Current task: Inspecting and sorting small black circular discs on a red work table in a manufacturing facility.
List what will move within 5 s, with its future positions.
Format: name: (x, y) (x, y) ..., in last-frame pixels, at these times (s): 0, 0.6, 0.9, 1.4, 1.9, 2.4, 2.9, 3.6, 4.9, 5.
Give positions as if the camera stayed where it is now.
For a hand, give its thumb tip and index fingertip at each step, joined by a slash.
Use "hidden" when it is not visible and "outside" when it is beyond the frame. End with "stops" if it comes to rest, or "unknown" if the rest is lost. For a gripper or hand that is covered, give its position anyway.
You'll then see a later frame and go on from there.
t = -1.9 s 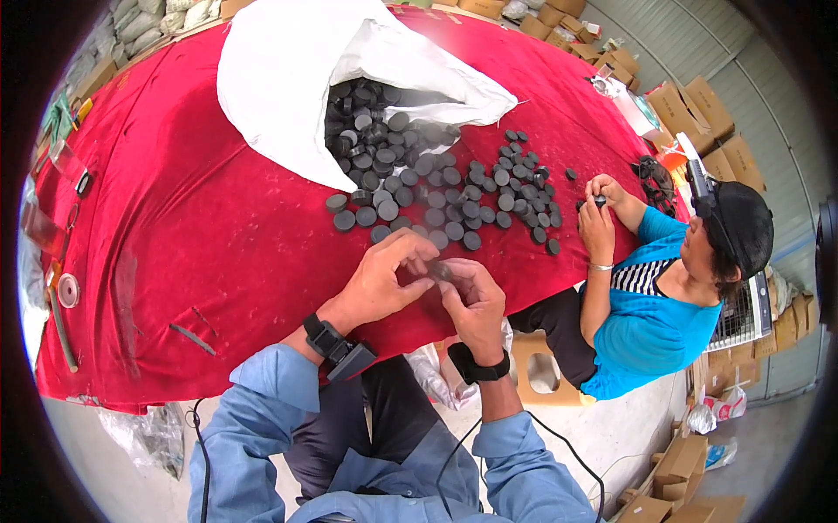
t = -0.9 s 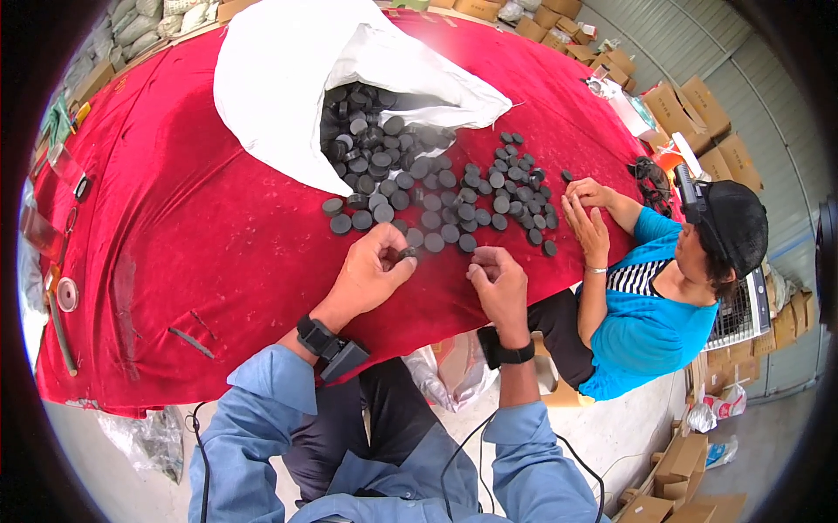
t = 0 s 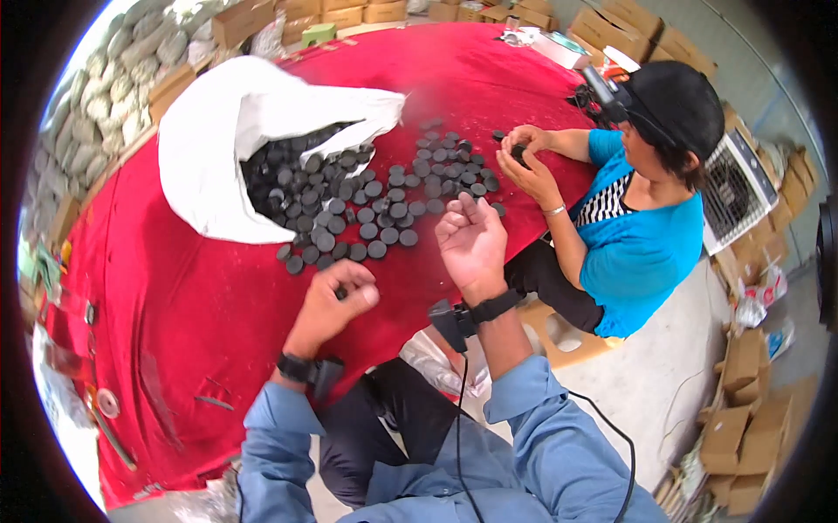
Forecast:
black round disc: (340, 292) hidden hidden hidden hidden hidden hidden (274, 287) (305, 299) (305, 299)
left hand: (377, 299)/(372, 285) (459, 352)/(440, 352) (387, 296)/(387, 309) (292, 238)/(288, 241) (310, 257)/(306, 245) (316, 296)/(311, 279) (301, 275)/(297, 273) (288, 289)/(276, 276) (305, 291)/(306, 282) (305, 291)/(306, 282)
right hand: (484, 201)/(467, 197) (377, 277)/(367, 270) (438, 265)/(435, 256) (340, 402)/(340, 367) (327, 408)/(324, 397) (447, 382)/(449, 360) (436, 268)/(438, 252) (324, 287)/(321, 261) (323, 300)/(316, 273) (324, 301)/(317, 275)

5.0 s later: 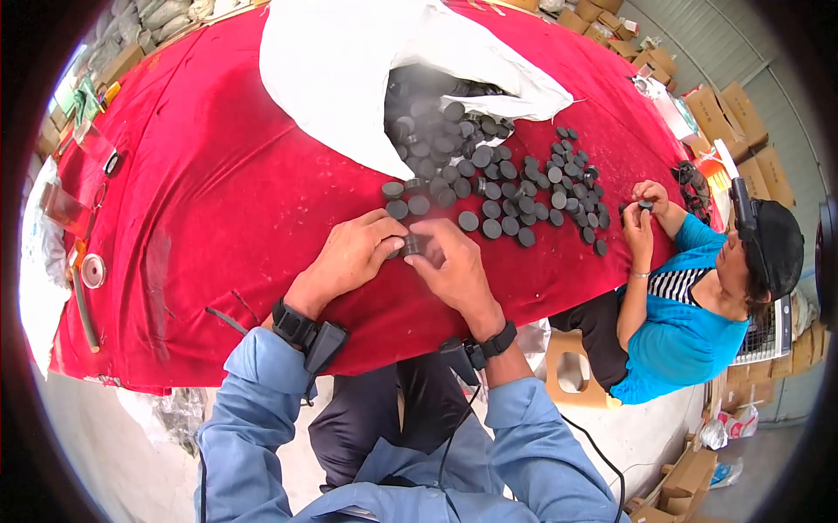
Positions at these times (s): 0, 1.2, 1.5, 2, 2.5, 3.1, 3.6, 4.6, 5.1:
black round disc: (394, 251) hidden hidden hidden hidden hidden hidden (375, 270) (375, 270)
black round disc: (415, 245) (426, 249) (420, 250) (425, 249) (428, 247) (428, 248) (431, 245) (422, 249) (435, 238)
black round disc: hidden (425, 240) (420, 239) (425, 238) (428, 235) (429, 237) (432, 234) (422, 238) (400, 230)
left hand: (398, 243)/(402, 233) (413, 230)/(417, 221) (408, 226)/(421, 224) (401, 224)/(419, 219) (401, 224)/(414, 212) (404, 228)/(421, 213) (394, 216)/(409, 204) (411, 230)/(418, 216) (396, 215)/(414, 215)
right hand: (412, 261)/(419, 231) (418, 255)/(431, 230) (420, 257)/(431, 232) (424, 255)/(435, 229) (424, 256)/(437, 228) (424, 254)/(435, 228) (425, 252)/(438, 226) (421, 257)/(425, 225) (431, 246)/(436, 226)

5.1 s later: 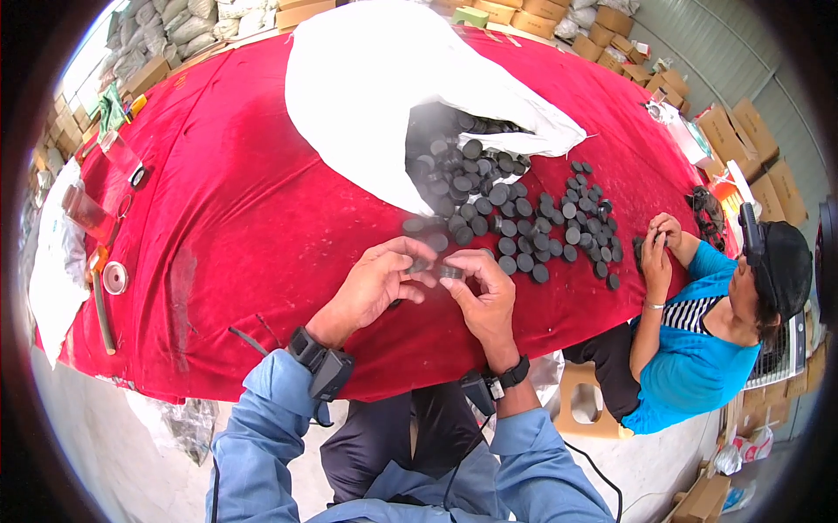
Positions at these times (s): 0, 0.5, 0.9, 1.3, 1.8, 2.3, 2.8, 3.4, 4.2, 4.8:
black round disc: (450, 273) (445, 274) (444, 272) (440, 276) (443, 272) (441, 276) (446, 267) (437, 269) stops
black round disc: (418, 265) (409, 275) (403, 281) (404, 284) (399, 282) stops
left hand: (414, 251)/(431, 251) (429, 265)/(431, 265) (428, 278)/(433, 261) (423, 281)/(436, 262) (428, 281)/(436, 259) (427, 277)/(434, 265) (436, 280)/(438, 267) (427, 283)/(428, 264) stops

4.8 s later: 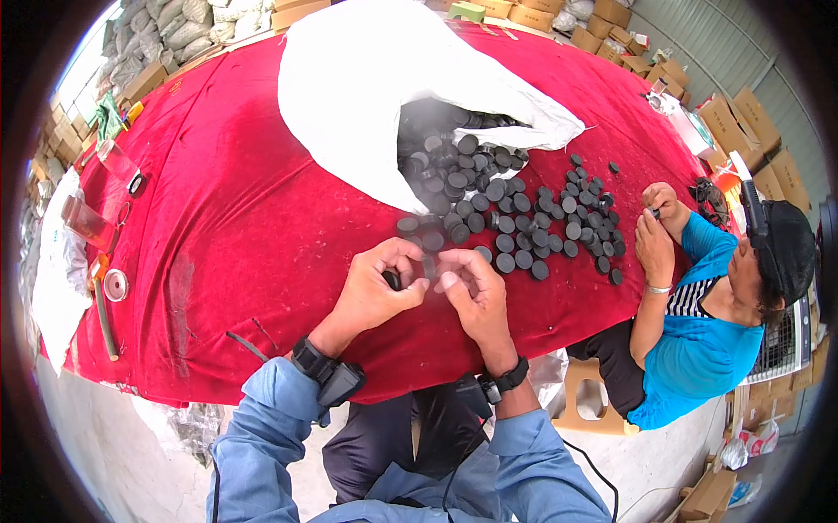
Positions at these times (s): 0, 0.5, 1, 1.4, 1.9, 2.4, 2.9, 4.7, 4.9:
black round disc: (429, 267) (444, 270) (440, 276) (438, 269) (437, 268) (436, 266) (434, 266) (460, 272) (459, 284)
black round disc: (392, 280) (401, 286) (401, 287) (398, 282) (401, 280) (398, 280) (396, 277) (424, 271) (426, 274)
left hand: (422, 283)/(422, 260) (431, 291)/(438, 257) (433, 293)/(440, 263) (428, 282)/(429, 266) (431, 281)/(429, 266) (430, 279)/(428, 263) (430, 270)/(430, 270) (421, 283)/(430, 239) (420, 282)/(421, 244)

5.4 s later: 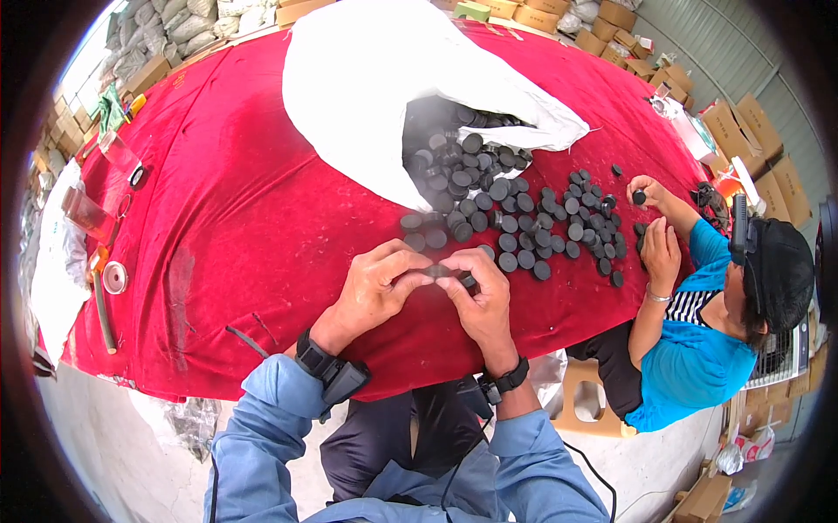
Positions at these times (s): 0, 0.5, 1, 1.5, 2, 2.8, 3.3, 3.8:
black round disc: (437, 271) (448, 281) (443, 275) (436, 264) (443, 268) (413, 268) (407, 269) (424, 256)
black round disc: hidden hidden (414, 241) (414, 241) (414, 241) (423, 261) (435, 264) (445, 261)
left hand: (424, 277)/(425, 265) (434, 289)/(445, 263) (438, 290)/(444, 262) (425, 258)/(427, 253) (424, 268)/(431, 258) (418, 274)/(428, 250) (426, 270)/(429, 251) (427, 277)/(434, 240)
right hand: (444, 279)/(448, 262) (459, 271)/(448, 271) (453, 264)/(443, 267) (441, 278)/(440, 254) (443, 276)/(446, 259) stops

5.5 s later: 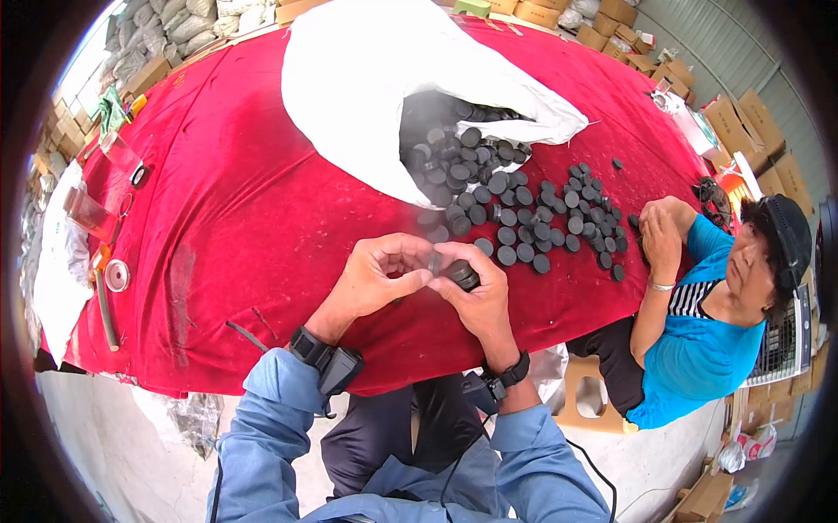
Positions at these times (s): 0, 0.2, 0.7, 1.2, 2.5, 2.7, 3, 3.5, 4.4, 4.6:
left hand: (424, 275)/(433, 250) (424, 276)/(429, 248) (423, 275)/(429, 245) (426, 273)/(430, 253) (430, 284)/(434, 255) (429, 283)/(430, 256) (424, 277)/(427, 250) (424, 278)/(425, 250) (421, 274)/(424, 261) (420, 277)/(422, 264)
right hand: (434, 281)/(441, 248) (444, 277)/(444, 251) (449, 270)/(450, 261) (438, 270)/(441, 258) (450, 269)/(444, 259) (451, 271)/(446, 256) (456, 271)/(452, 261) (453, 270)/(451, 261) (438, 278)/(441, 266) (439, 281)/(440, 268)

